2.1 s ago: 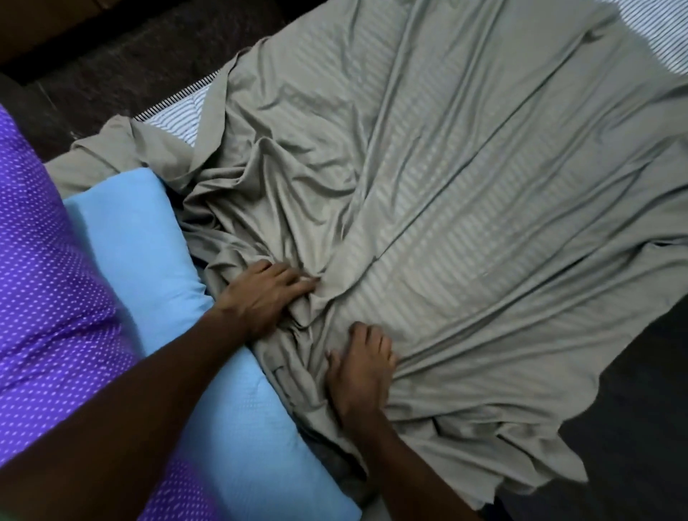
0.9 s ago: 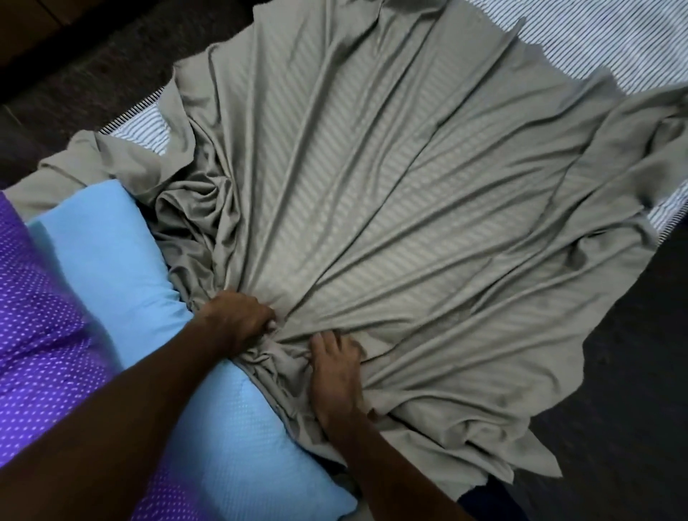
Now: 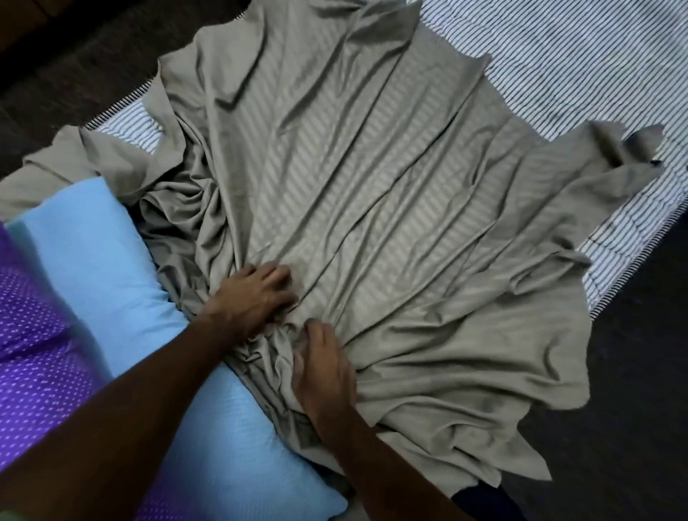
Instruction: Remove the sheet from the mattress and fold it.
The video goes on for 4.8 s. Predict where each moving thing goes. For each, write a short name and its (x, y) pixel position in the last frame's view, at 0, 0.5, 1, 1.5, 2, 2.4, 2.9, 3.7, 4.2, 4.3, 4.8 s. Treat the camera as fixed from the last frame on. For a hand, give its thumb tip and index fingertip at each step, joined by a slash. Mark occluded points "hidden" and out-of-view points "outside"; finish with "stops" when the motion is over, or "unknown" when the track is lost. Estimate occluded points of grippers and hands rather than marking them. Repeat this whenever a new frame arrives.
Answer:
grey-beige bed sheet: (365, 242) (349, 262) (336, 274) (328, 278) (312, 287) (301, 310) (281, 304) (232, 292) (222, 328) (222, 327) (309, 378)
left hand: (274, 313)/(288, 300) (267, 294)/(280, 257) (279, 295)/(274, 285) (269, 299)/(274, 291) (265, 297)/(285, 272) (255, 308)/(267, 287) (257, 302)/(257, 294) (232, 178)/(248, 156) (145, 220)/(127, 211) (143, 223)/(128, 210) (311, 264)/(310, 250)
right hand: (298, 352)/(306, 334) (291, 364)/(296, 351) (310, 353)/(311, 341) (307, 354)/(304, 350) (296, 356)/(312, 323) (289, 378)/(292, 366) (288, 360)/(299, 317) (189, 197)/(195, 197) (157, 244)/(160, 254) (152, 249)/(158, 257) (316, 272)/(317, 256)

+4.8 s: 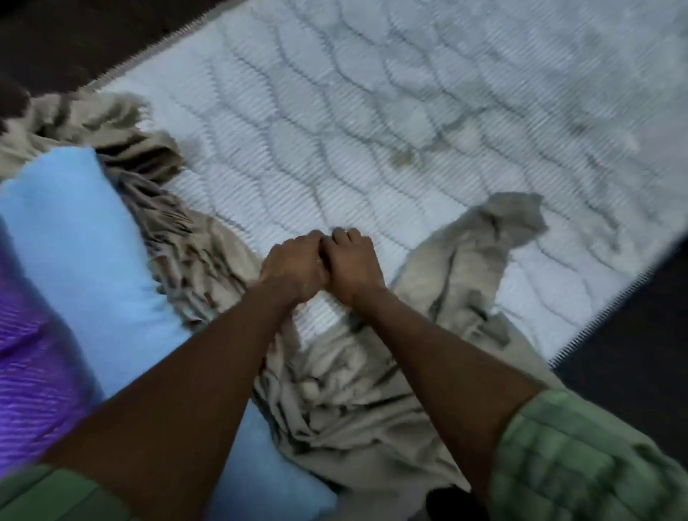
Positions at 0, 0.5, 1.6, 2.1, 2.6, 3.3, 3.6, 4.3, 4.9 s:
grey-beige bed sheet: (312, 371) (295, 376) (244, 337) (170, 380) stops
purple dotted pillow: (32, 365) (32, 365) (32, 365) (32, 365) (31, 469) (122, 402) (113, 414) (328, 207) (395, 198)
light blue pillow: (118, 301) (118, 301) (118, 301) (118, 301) (118, 301) hidden hidden hidden (269, 252)
left hand: (324, 260)/(323, 244) (371, 412)/(385, 401) (291, 394)/(299, 382) outside outside outside outside (224, 211)/(170, 214) (375, 187)/(303, 223)
right hand: (326, 266)/(328, 250) (387, 398)/(407, 384) (287, 393)/(291, 396) outside outside/(62, 422) (52, 417)/(134, 336) (74, 412)/(104, 363) (435, 96)/(429, 99) (425, 163)/(473, 89)

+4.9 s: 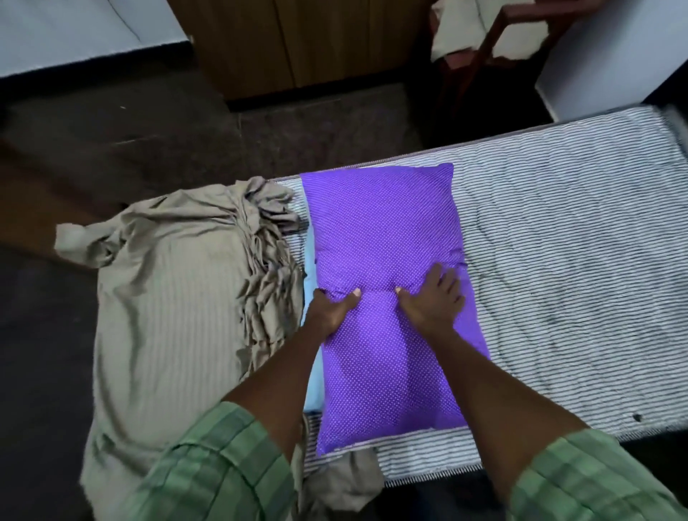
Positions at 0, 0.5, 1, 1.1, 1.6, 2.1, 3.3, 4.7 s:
grey-beige bed sheet: (199, 306) (201, 315) (206, 318) (208, 321) (211, 327) (219, 336) (247, 318) (289, 324)
purple dotted pillow: (389, 301) (371, 365) stops
light blue pillow: (312, 295) (307, 336) stops
left hand: (360, 290)/(332, 290) (261, 347)/(264, 352) (204, 384)/(211, 370) (201, 386)/(208, 372) (179, 406)/(172, 395) (204, 399)/(208, 399) (249, 393)/(252, 398) (246, 347)/(244, 342)
right hand: (395, 290)/(439, 267) (265, 345)/(272, 323) (213, 389)/(247, 371) (221, 389)/(242, 369) (194, 376)/(184, 366) (231, 384)/(202, 376) (243, 367)/(237, 362) (243, 308)/(243, 299)

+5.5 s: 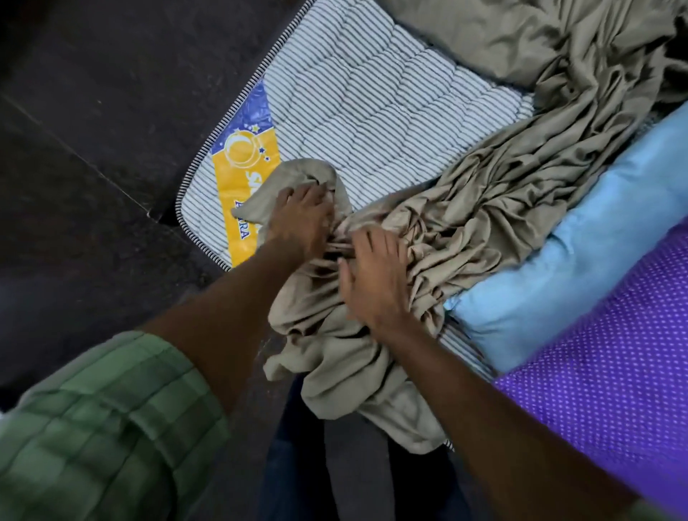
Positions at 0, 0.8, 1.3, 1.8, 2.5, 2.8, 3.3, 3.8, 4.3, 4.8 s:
grey-beige bed sheet: (451, 220) (416, 241) (409, 244) (443, 230) (419, 228) (432, 241) (470, 234) hidden (390, 435) hidden
left hand: (326, 228)/(324, 213) (282, 247)/(278, 238) (288, 285)/(289, 270) (269, 243)/(287, 270) (275, 263)/(268, 285) (268, 248)/(257, 274) (212, 311)/(221, 272) (137, 191)/(178, 246) unknown
right hand: (344, 262)/(354, 239) (369, 216)/(365, 202) (322, 337)/(326, 301) (402, 234)/(404, 235) (402, 266)/(419, 219) (277, 328)/(298, 272) (298, 305)/(267, 356) (229, 238)/(263, 359) (354, 213)/(373, 202) unknown

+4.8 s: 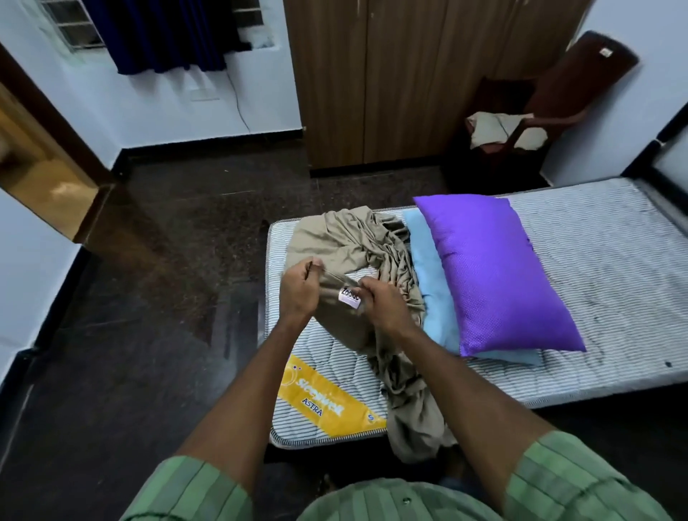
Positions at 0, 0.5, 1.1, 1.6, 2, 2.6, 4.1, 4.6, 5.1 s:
grey-beige bed sheet: (365, 279) (370, 296) (401, 322) (399, 322) (400, 322) (401, 310) (407, 320) (413, 316) (414, 316)
left hand: (316, 261)/(320, 278) (308, 249)/(305, 249) (383, 265)/(378, 272) (373, 245)/(364, 256) (384, 230)/(377, 240) (338, 240)/(319, 222) (419, 279)/(417, 264) (377, 226)/(370, 231) (404, 233)/(397, 237)
right hand: (354, 290)/(362, 296) (401, 289)/(391, 286) (393, 268)/(388, 275) (377, 254)/(381, 253) (384, 268)/(382, 263) (414, 276)/(418, 284) (408, 265)/(409, 262) (413, 290)/(434, 285) (433, 261)/(432, 269)

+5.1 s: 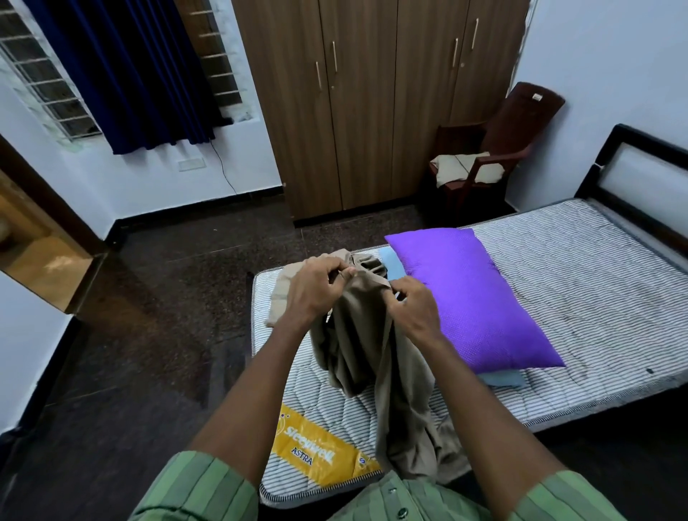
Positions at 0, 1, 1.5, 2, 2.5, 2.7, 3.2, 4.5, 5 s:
grey-beige bed sheet: (371, 344) (376, 348) (379, 342) (379, 344) (385, 346) (384, 364) (375, 357) (389, 346) (396, 358)
left hand: (352, 269)/(348, 273) (360, 265)/(356, 265) (366, 261)/(362, 264) (359, 252)/(354, 256) (356, 271)/(353, 261) (409, 314)/(413, 288) (366, 271)/(368, 272) (351, 252)/(355, 256) (416, 301)/(416, 297)
right hand: (384, 291)/(383, 298) (380, 286)/(382, 289) (401, 272)/(398, 276) (388, 289)/(391, 294) (410, 293)/(412, 299) (399, 295)/(398, 299) (398, 308)/(418, 323) (466, 326)/(458, 318) (426, 299)/(423, 304)

